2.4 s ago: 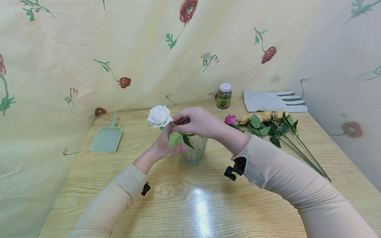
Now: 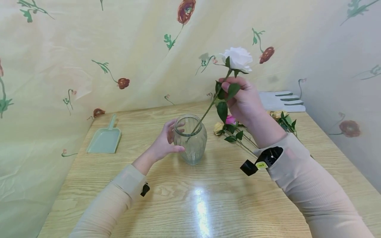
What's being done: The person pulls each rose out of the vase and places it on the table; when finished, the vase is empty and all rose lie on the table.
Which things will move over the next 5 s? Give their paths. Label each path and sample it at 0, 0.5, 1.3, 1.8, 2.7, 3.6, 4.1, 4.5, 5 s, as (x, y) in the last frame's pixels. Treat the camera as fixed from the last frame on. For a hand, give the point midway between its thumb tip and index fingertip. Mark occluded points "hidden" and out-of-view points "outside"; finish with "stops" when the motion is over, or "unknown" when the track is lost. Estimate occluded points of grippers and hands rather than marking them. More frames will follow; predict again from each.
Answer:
white rose: (237, 59) (267, 51) (288, 51) (268, 64) (222, 106) (212, 122) (211, 128) (211, 132) (210, 135)
right hand: (233, 83) (252, 73) (274, 69) (268, 83) (236, 116) (228, 131) (226, 136) (226, 138) (226, 139)

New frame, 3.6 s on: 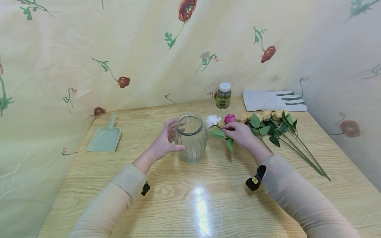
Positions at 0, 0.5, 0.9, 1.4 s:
white rose: (213, 121) (212, 127) (211, 131) (211, 134)
right hand: (228, 130) (226, 135) (227, 137) (227, 138)

